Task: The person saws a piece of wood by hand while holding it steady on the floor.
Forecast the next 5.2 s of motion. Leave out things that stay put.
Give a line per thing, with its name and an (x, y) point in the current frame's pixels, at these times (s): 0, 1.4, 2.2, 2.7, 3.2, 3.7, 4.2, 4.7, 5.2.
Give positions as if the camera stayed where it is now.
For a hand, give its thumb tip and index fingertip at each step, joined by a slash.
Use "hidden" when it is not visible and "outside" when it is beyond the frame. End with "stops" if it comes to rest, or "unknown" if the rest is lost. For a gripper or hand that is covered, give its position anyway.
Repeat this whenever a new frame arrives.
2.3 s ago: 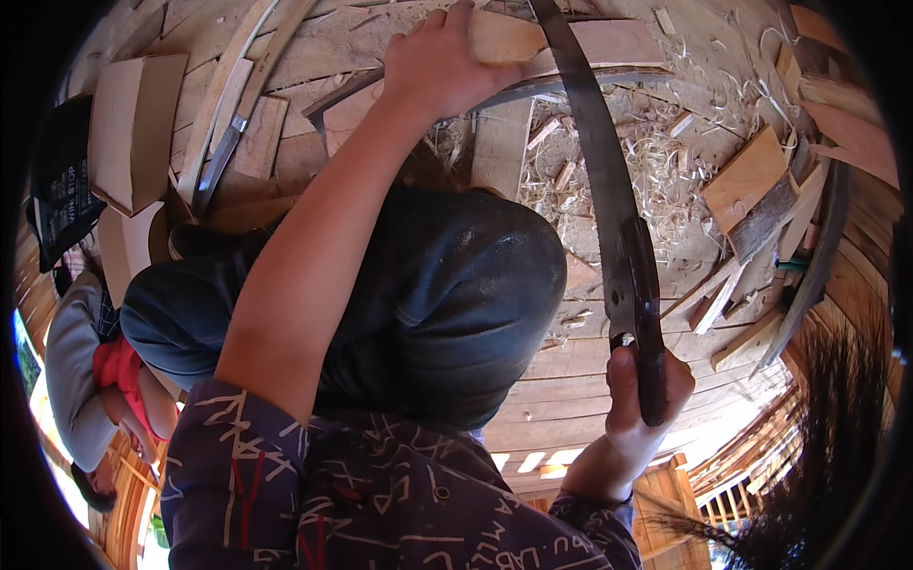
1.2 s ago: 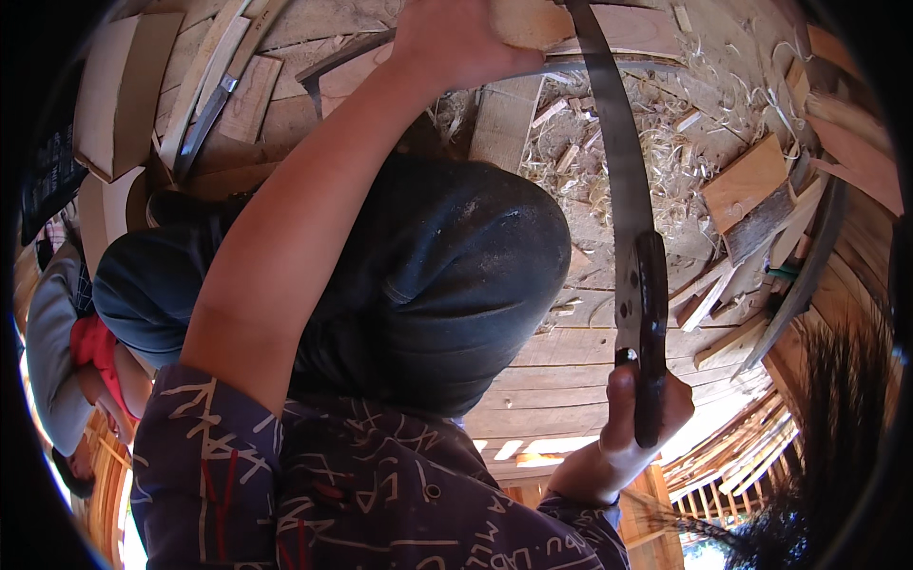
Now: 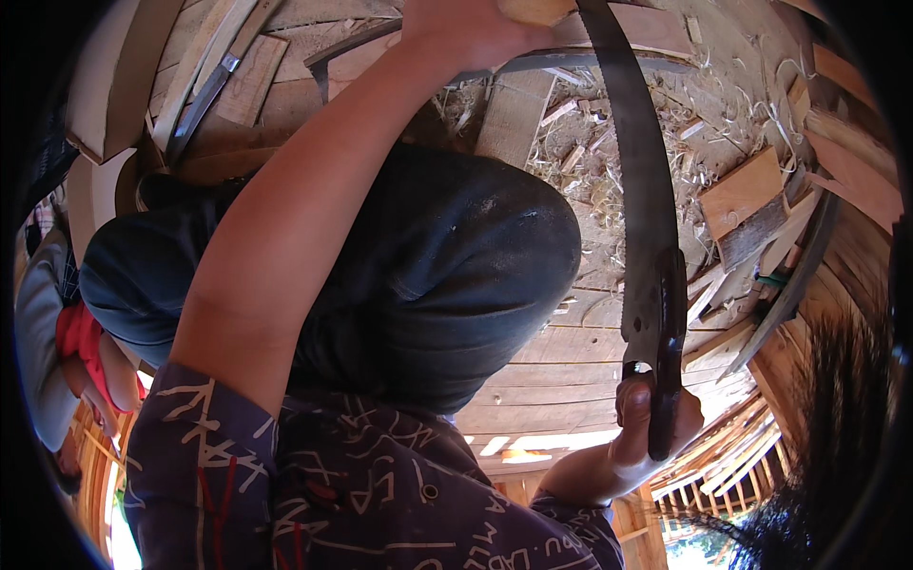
hand saw with dark handle: (649, 221) (641, 150) (654, 210) (644, 156) (666, 225) (635, 137) (641, 147) (646, 230) (646, 202)
small wooden block with cut corners: (531, 10) (544, 19) (537, 6) (550, 26) (557, 17) (546, 17) (558, 30) (536, 18) outside
left hand: (557, 33)/outside (557, 56)/outside (563, 36)/outside (562, 56)/outside (575, 38)/outside (566, 42)/outside (572, 61)/outside (559, 51)/outside (555, 33)/outside
right hand: (644, 381)/(637, 406) (627, 277)/(630, 301) (643, 373)/(636, 400) (639, 287)/(636, 318) (657, 393)/(647, 418) (640, 265)/(639, 308) (636, 275)/(635, 311) (632, 389)/(625, 412) (633, 382)/(624, 410)

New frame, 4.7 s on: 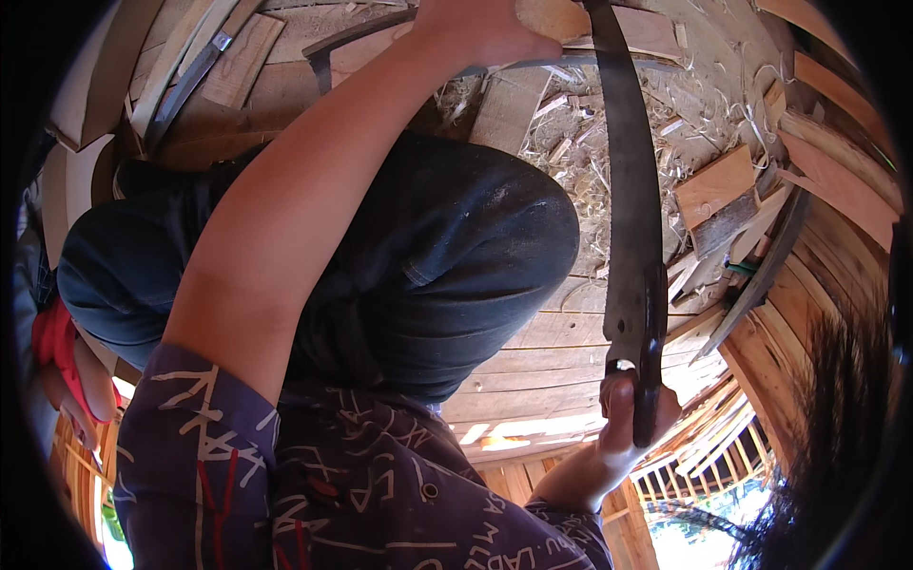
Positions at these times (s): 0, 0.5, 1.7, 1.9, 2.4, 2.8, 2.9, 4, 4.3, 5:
hand saw with dark handle: (635, 221) (635, 195) (651, 194) (661, 154) (684, 209) (634, 236) (618, 193) (602, 63) (610, 73) (608, 93)
small wooden block with cut corners: (542, 17) outside (538, 2) (570, 22) (538, 2) outside outside (171, 10) (182, 12) (242, 58)
left hand: (562, 51)/outside (559, 33)/outside (552, 34)/outside (578, 62)/outside (537, 36)/outside (355, 35)/outside (229, 68)/outside (184, 36)/outside (209, 42)/outside (245, 104)/(213, 5)
right hand: (625, 367)/(617, 390) (627, 360)/(616, 388) (651, 336)/(639, 353) (661, 334)/(656, 344) (632, 416)/(621, 425) (561, 396)/(554, 404) (544, 381)/(541, 394) (537, 193)/(554, 217) (536, 190)/(554, 214) (519, 185)/(540, 197)

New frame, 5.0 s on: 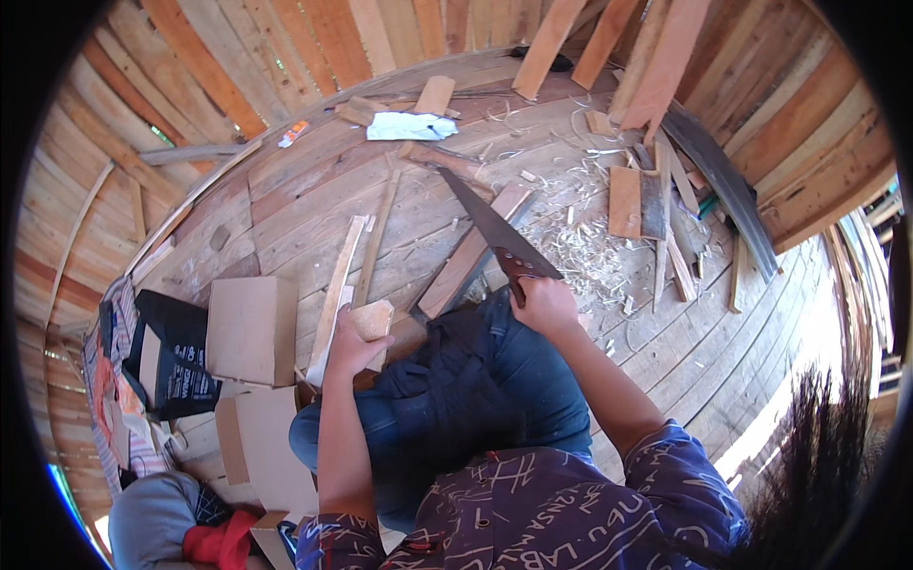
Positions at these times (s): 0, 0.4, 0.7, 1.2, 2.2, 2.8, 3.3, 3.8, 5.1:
hand saw with dark handle: (502, 239) (502, 239) (502, 238) (505, 238) (505, 237) (551, 248) (536, 248) (527, 239) (529, 242)
small wooden block with cut corners: (374, 323) (370, 331) (366, 332) (367, 331) (383, 324) (480, 247) (478, 239) stops
left hand: (388, 341)/(341, 305) (385, 350)/(346, 311) (383, 351)/(347, 312) (381, 352)/(345, 310) (398, 342)/(354, 302) (493, 266)/(452, 230) (496, 252)/(453, 228) (493, 253)/(456, 225) (501, 245)/(453, 237)
right hand: (512, 294)/(525, 293) (507, 296)/(519, 294) (505, 291)/(516, 293) (507, 294)/(516, 293) (516, 288)/(527, 289) (592, 315)/(607, 331) (585, 302)/(601, 314) (583, 291)/(599, 302) (583, 293)/(599, 304)

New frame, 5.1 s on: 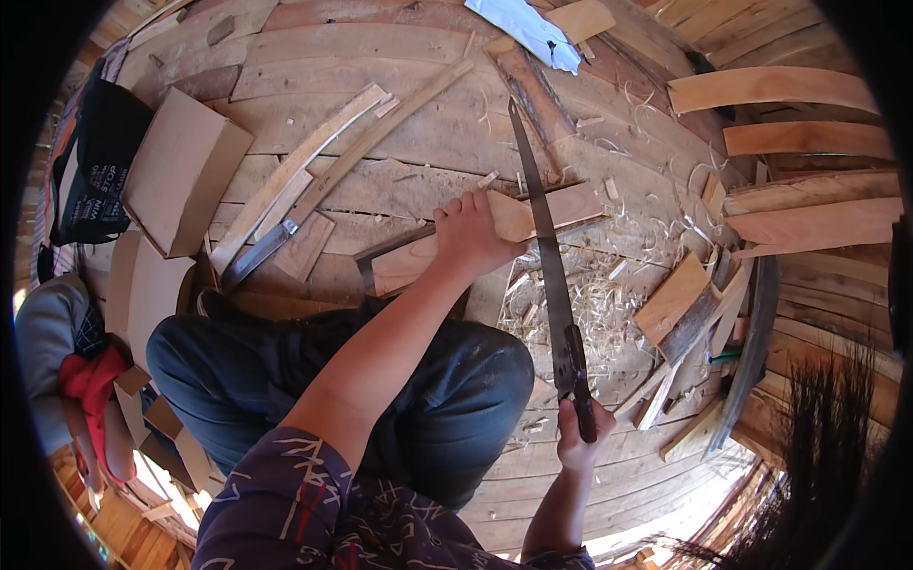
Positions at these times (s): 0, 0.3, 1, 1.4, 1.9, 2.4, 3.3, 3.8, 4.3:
hand saw with dark handle: (556, 285) (552, 279) (550, 317) (557, 286) (557, 313) (555, 323) (561, 294) (582, 351) (556, 282)
right hand: (562, 400)/(566, 418) (555, 399)/(560, 422) (539, 424)/(550, 450) (550, 389)/(560, 415) (546, 413)/(557, 436) (551, 427)/(559, 451) (565, 371)/(569, 391) (588, 473)/(582, 490) (569, 357)/(573, 383)

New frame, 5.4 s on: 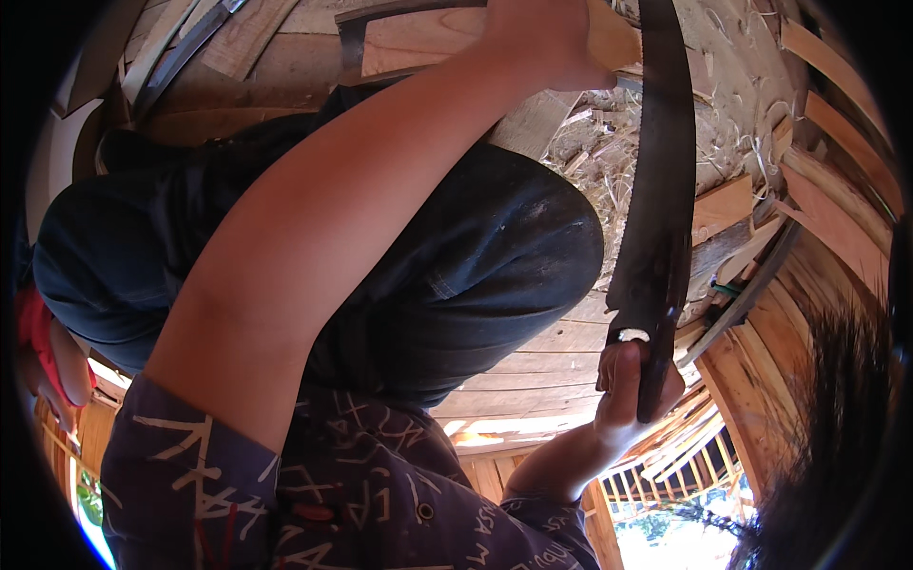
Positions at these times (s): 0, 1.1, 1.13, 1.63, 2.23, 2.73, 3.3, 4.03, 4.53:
hand saw with dark handle: (660, 199) (649, 235) (648, 238) (670, 117) (652, 231) (671, 135) (674, 242) (654, 231) (668, 244)
left hand: (602, 76)/outside (600, 73)/outside (598, 73)/outside (588, 85)/outside (584, 74)/outside (594, 78)/outside (591, 69)/outside (596, 66)/outside (588, 62)/outside
right hand: (632, 344)/(620, 370) (609, 392)/(601, 412) (606, 401)/(598, 420) (668, 215)/(650, 256) (625, 399)/(615, 413) (666, 242)/(654, 276) (659, 419)/(638, 419) (619, 406)/(606, 417) (650, 421)/(629, 427)

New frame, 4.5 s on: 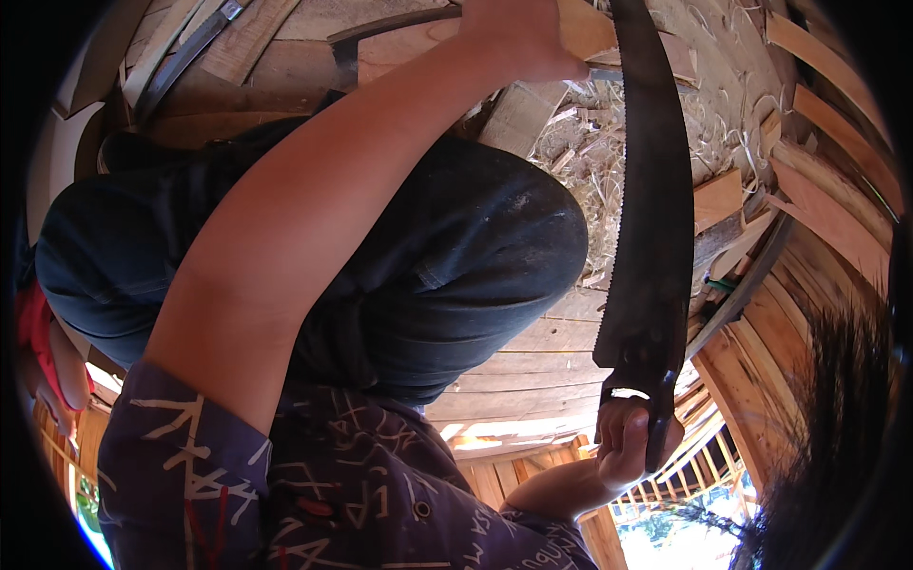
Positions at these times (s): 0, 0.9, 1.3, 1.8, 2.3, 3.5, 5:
hand saw with dark handle: (656, 235) (656, 151) (656, 133) (648, 199) (651, 151) (643, 228) (607, 221)
small wooden block with cut corners: (581, 28) (585, 28) (592, 40) (590, 45) (594, 39) (592, 42) (560, 27)
left hand: (575, 64)/outside (580, 72)/outside (582, 76)/outside (577, 82)/outside (588, 74)/outside (581, 79)/outside (547, 60)/outside
right hand: (646, 410)/(624, 418) (664, 258)/(649, 296) (650, 224)/(644, 258) (635, 326)/(623, 347) (637, 244)/(630, 274) (615, 395)/(601, 405) (575, 358)/(581, 378)

